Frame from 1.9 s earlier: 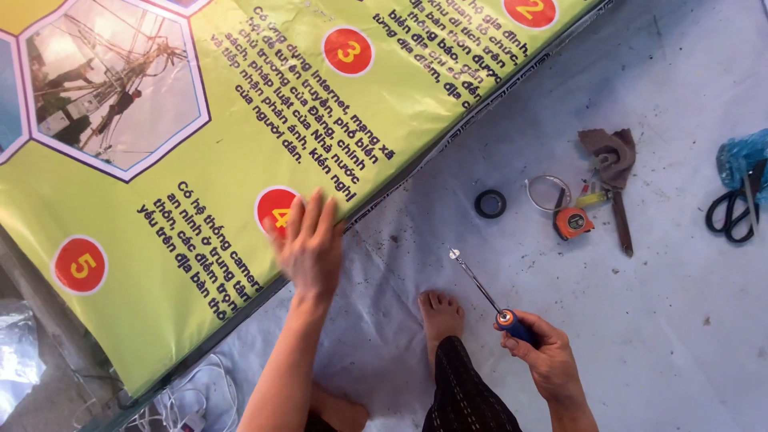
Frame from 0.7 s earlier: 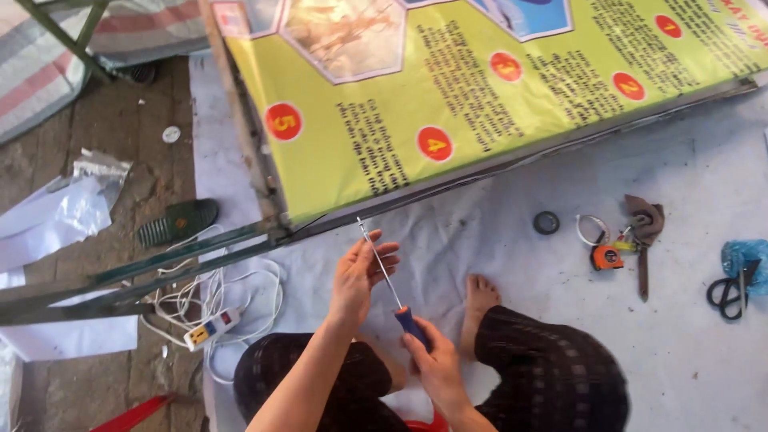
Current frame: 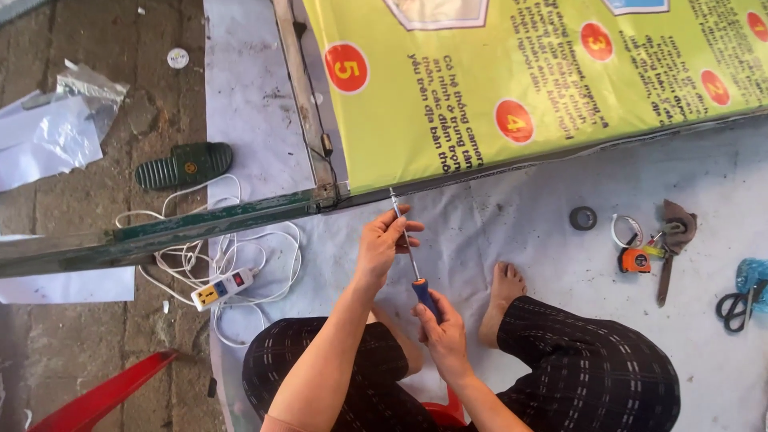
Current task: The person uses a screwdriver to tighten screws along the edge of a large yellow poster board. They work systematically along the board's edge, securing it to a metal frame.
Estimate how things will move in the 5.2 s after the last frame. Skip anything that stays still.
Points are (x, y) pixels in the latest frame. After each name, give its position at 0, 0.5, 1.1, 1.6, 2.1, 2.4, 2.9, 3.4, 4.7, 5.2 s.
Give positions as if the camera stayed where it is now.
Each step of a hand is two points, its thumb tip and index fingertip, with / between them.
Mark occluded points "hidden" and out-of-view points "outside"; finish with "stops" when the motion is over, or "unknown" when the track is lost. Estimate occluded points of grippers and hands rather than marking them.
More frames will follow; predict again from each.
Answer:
blue and orange screwdriver: (418, 280) (415, 279) (414, 275) (410, 276) (401, 275) (409, 275) (410, 281) (405, 280) (418, 275) (423, 267)
left hand: (400, 221)/(409, 211) (399, 218)/(412, 215) (409, 258)/(418, 264) (405, 255)/(413, 257) (400, 249)/(405, 250) (406, 252)/(415, 248) (408, 255)/(418, 261) (405, 256)/(418, 259) (397, 225)/(408, 226) (398, 218)/(406, 215)
right hand: (420, 308)/(419, 291) (421, 304)/(413, 290) (427, 297)/(414, 286) (421, 310)/(418, 283) (399, 309)/(404, 287) (414, 313)/(407, 298) (419, 307)/(412, 297) (416, 306)/(405, 294) (415, 315)/(431, 275) (429, 303)/(439, 259)

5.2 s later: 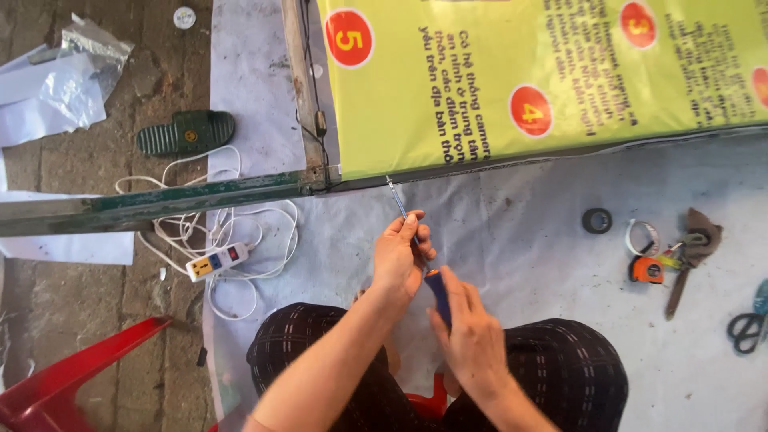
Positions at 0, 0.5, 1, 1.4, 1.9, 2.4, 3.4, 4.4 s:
blue and orange screwdriver: (431, 272) (469, 236) (501, 121) (459, 98) (463, 101) (488, 87) (493, 112) (471, 107)
left hand: (411, 217)/(420, 214) (390, 177)/(404, 157) (416, 167)/(414, 163) (407, 163)/(405, 159) (404, 163)/(404, 158) (488, 120)/(479, 99) (493, 130)/(484, 119) (463, 147)/(462, 96)
right hand: (433, 311)/(449, 267) (483, 266)/(481, 230) (563, 87)/(587, 42) (492, 67)/(509, 9) (494, 67)/(515, 13) (482, 53)/(541, 41) (505, 107)/(509, 73) (465, 133)/(473, 60)

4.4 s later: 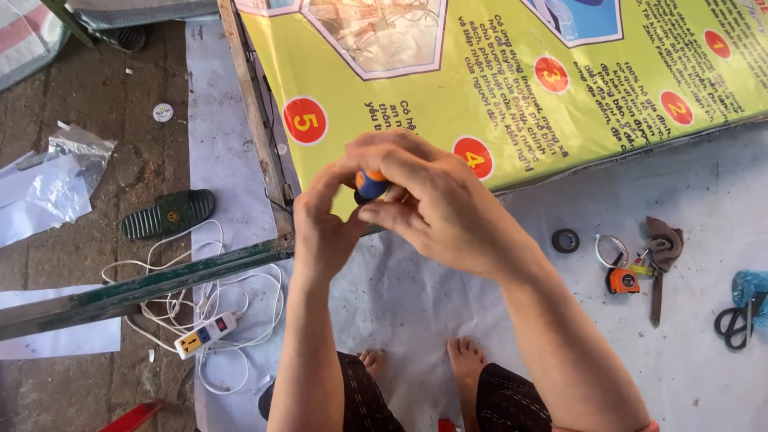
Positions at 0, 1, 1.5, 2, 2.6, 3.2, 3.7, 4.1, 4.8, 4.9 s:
left hand: (382, 209)/(368, 171) (389, 203)/(380, 178) (379, 201)/(369, 174) (390, 205)/(369, 181) (378, 201)/(360, 180) (333, 188)/(312, 157) (264, 205)/(256, 207) (264, 196)/(258, 206) (268, 194)/(264, 214) (270, 195)/(265, 215)
right hand: (358, 213)/(342, 164) (343, 211)/(357, 174) (363, 184)/(354, 155) (350, 193)/(382, 166) (369, 185)/(364, 166) (354, 179)/(380, 151) (351, 197)/(355, 158) (366, 194)/(353, 152) (362, 194)/(361, 170) (346, 191)/(381, 162)

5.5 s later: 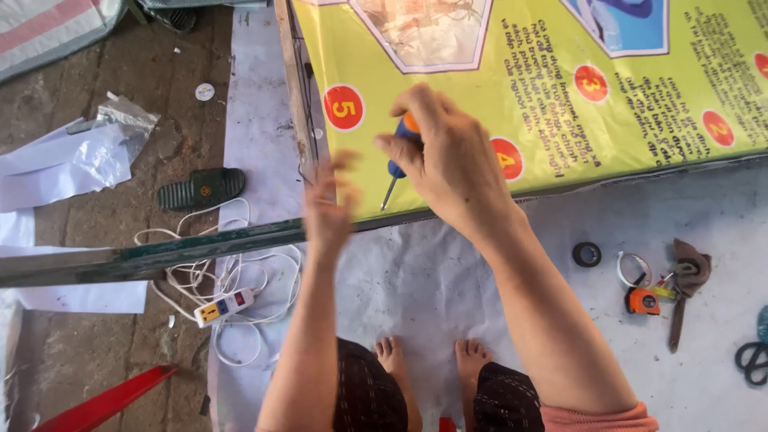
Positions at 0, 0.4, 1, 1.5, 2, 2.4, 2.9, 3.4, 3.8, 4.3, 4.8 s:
blue and orange screwdriver: (400, 158) (390, 149) (488, 219) (576, 340) (611, 295) (610, 281) (615, 278) (605, 284) (591, 288) (587, 292) (585, 291)
left hand: (357, 194)/(353, 189) (387, 190)/(380, 192) (385, 216)/(383, 208) (542, 255)/(552, 249) (561, 199)/(575, 154) (560, 201)/(568, 155) (556, 201)/(566, 156) (556, 200)/(572, 154) (560, 199)/(578, 150) stops
right hand: (379, 141)/(403, 114) (365, 162)/(394, 130) (491, 224)/(507, 214) (569, 368)/(587, 342) (605, 319)/(623, 301) (604, 302)/(625, 292) (624, 296)/(629, 284) (601, 307)/(612, 296) (590, 316)/(594, 301) (595, 307)/(580, 306) (591, 306)/(576, 302)

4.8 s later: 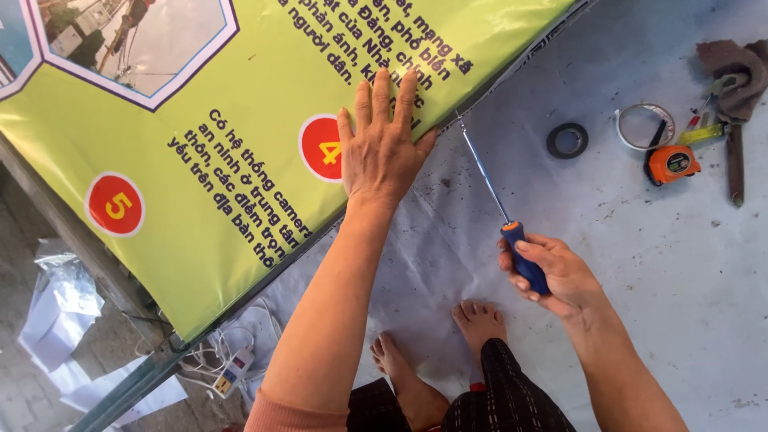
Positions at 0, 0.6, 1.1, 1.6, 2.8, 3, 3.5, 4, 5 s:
blue and orange screwdriver: (510, 227) (534, 238) (738, 281) outside outside outside outside outside outside
left hand: (436, 130)/(408, 69) (445, 132)/(417, 75) (428, 157)/(434, 100) (455, 171)/(458, 131) (591, 99)/(608, 66) (563, 127)/(558, 85) (544, 110)/(540, 90) (543, 118)/(543, 93) (481, 110)/(467, 104)
right hand: (519, 246)/(505, 243) (531, 256)/(523, 249) (712, 318)/(713, 286) outside outside outside outside outside outside

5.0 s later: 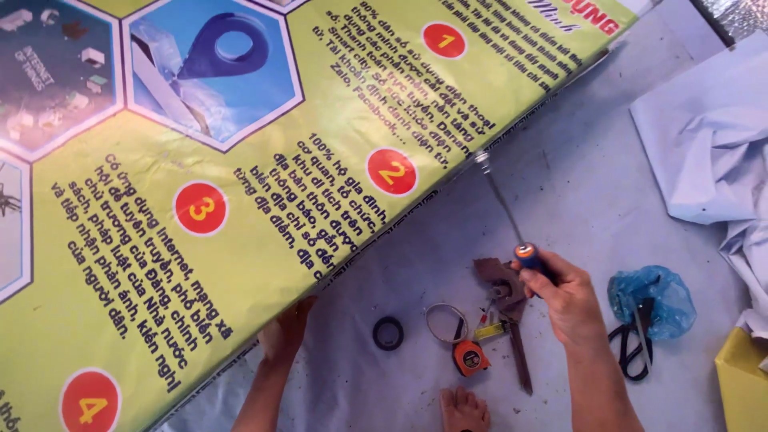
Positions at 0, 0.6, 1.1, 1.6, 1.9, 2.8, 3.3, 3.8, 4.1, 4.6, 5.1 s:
blue and orange screwdriver: (523, 250) (497, 263) (475, 288) (440, 248) (383, 192) (383, 200) (392, 192) (396, 194) (379, 204) (370, 190) (305, 223)
left hand: (311, 302)/(300, 293) (320, 303)/(319, 290) (329, 295)/(320, 259) (326, 262)/(324, 254) (347, 245)/(345, 242) (365, 245)/(366, 240) (374, 238)/(375, 234) (342, 283)/(355, 252) (348, 281)/(356, 249) (368, 239)/(373, 228) (333, 265)/(337, 256)
right hand: (525, 278)/(523, 250) (504, 289)/(499, 264) (488, 310)/(484, 284) (479, 255)/(481, 222) (363, 193)/(364, 141) (340, 202)/(346, 165) (355, 190)/(361, 148) (391, 170)/(408, 133) (370, 177)/(383, 144) (336, 207)/(334, 182) (262, 256)/(249, 227)

